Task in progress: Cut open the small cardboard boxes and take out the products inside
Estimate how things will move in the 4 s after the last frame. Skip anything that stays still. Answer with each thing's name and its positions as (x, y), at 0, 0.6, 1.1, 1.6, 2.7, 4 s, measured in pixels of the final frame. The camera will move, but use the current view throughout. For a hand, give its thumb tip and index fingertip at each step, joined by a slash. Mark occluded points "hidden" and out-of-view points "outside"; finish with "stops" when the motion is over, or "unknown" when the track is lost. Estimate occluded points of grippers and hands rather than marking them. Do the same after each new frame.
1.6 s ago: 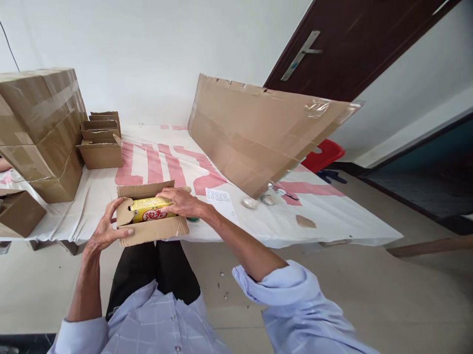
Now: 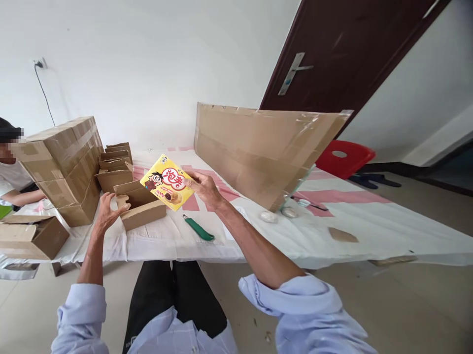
small cardboard box: (141, 206) (133, 203) (133, 203) (133, 203) (142, 206) (160, 202)
yellow snack box: (169, 183) (153, 188) (162, 216) (162, 210) (84, 222) (119, 191)
left hand: (129, 205)/(118, 196) (140, 194)/(134, 187) (152, 220)/(145, 213) (150, 216)/(145, 205) (80, 232)/(65, 230) (123, 201)/(117, 197)
right hand: (179, 180)/(176, 176) (181, 188)/(173, 176) (182, 213)/(173, 211) (188, 208)/(176, 199) (157, 211)/(150, 198) (188, 218)/(177, 211)

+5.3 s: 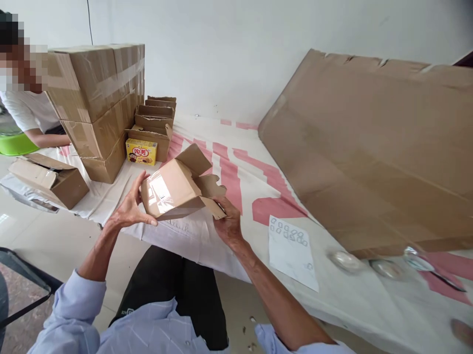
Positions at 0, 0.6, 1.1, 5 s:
small cardboard box: (180, 188) (174, 208) (175, 209) hidden
left hand: (158, 224)/(149, 171) (173, 238)/(161, 184) (177, 237)/(167, 186) unknown
right hand: (210, 209)/(205, 200) (184, 223)/(177, 220) (182, 211)/(183, 221) (249, 223)/(245, 216)

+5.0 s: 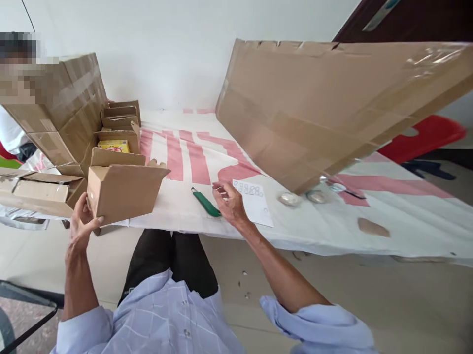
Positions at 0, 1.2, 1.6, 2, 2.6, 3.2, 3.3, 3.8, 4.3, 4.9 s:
small cardboard box: hidden (130, 187) (123, 167) (122, 161) (120, 151) stops
small cardboard box: (50, 194) (50, 194) (50, 194) (50, 194) (66, 201) (76, 202) (76, 202) (125, 202) (146, 196) (161, 194)
right hand: (213, 191)/(211, 187) (148, 203)/(152, 188) (156, 198)/(158, 186) (193, 198)/(196, 189) (203, 199)/(208, 197) (202, 205)/(203, 201) (202, 205)/(203, 201) (178, 194)/(179, 185) (168, 196)/(168, 186) (179, 186)/(179, 178)

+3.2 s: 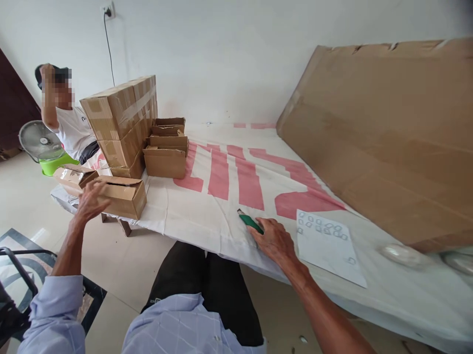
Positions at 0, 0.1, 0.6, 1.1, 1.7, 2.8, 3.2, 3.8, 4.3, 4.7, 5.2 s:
small cardboard box: (120, 197) (119, 196) (161, 205) (178, 205) (191, 206) (199, 197) (194, 200) (194, 199) (186, 210) stops
left hand: (109, 200)/(107, 183) (107, 194)/(99, 179) (142, 216)/(131, 190) (163, 228)/(151, 194) (186, 231)/(174, 196) (187, 214)/(170, 185) (175, 217)/(166, 189) (175, 222)/(165, 192) (167, 227)/(154, 196) (164, 224)/(154, 195) (165, 220)/(154, 190)
right hand: (250, 226)/(251, 222) (250, 227)/(251, 223) (225, 209)/(225, 199) (214, 208)/(213, 197) (230, 200)/(230, 191) (208, 175)/(202, 180) (330, 220)/(329, 224) (320, 220)/(315, 223) (314, 227)/(306, 229) (314, 222)/(303, 220) (222, 201)/(216, 202)

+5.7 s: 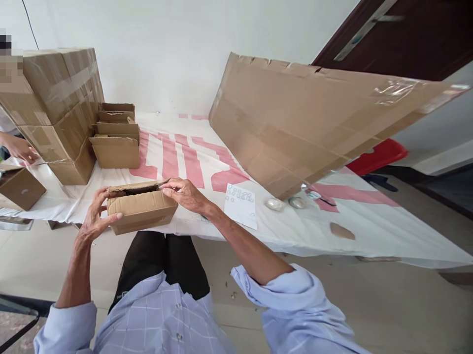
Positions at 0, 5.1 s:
left hand: (121, 214)/(117, 198) (122, 219)/(114, 187)

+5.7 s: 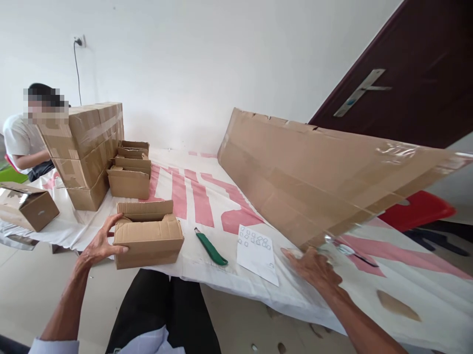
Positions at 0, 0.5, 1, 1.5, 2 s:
left hand: (127, 247)/(124, 215) (129, 235)/(126, 211) (129, 257)/(127, 221) (120, 252)/(127, 220) (130, 264)/(127, 216)

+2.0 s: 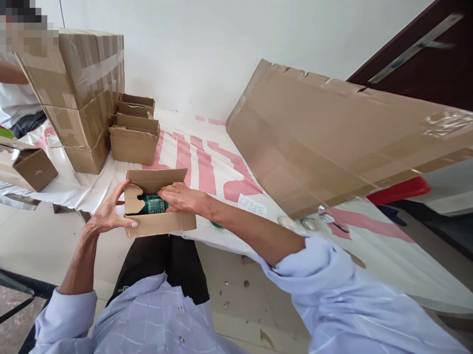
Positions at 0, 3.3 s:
small cardboard box: (159, 206) (158, 197)
green can: (154, 205) (156, 135)
left hand: (138, 225)/(131, 180) (155, 125)/(153, 126)
right hand: (166, 208)/(161, 203) (160, 134)/(152, 144)

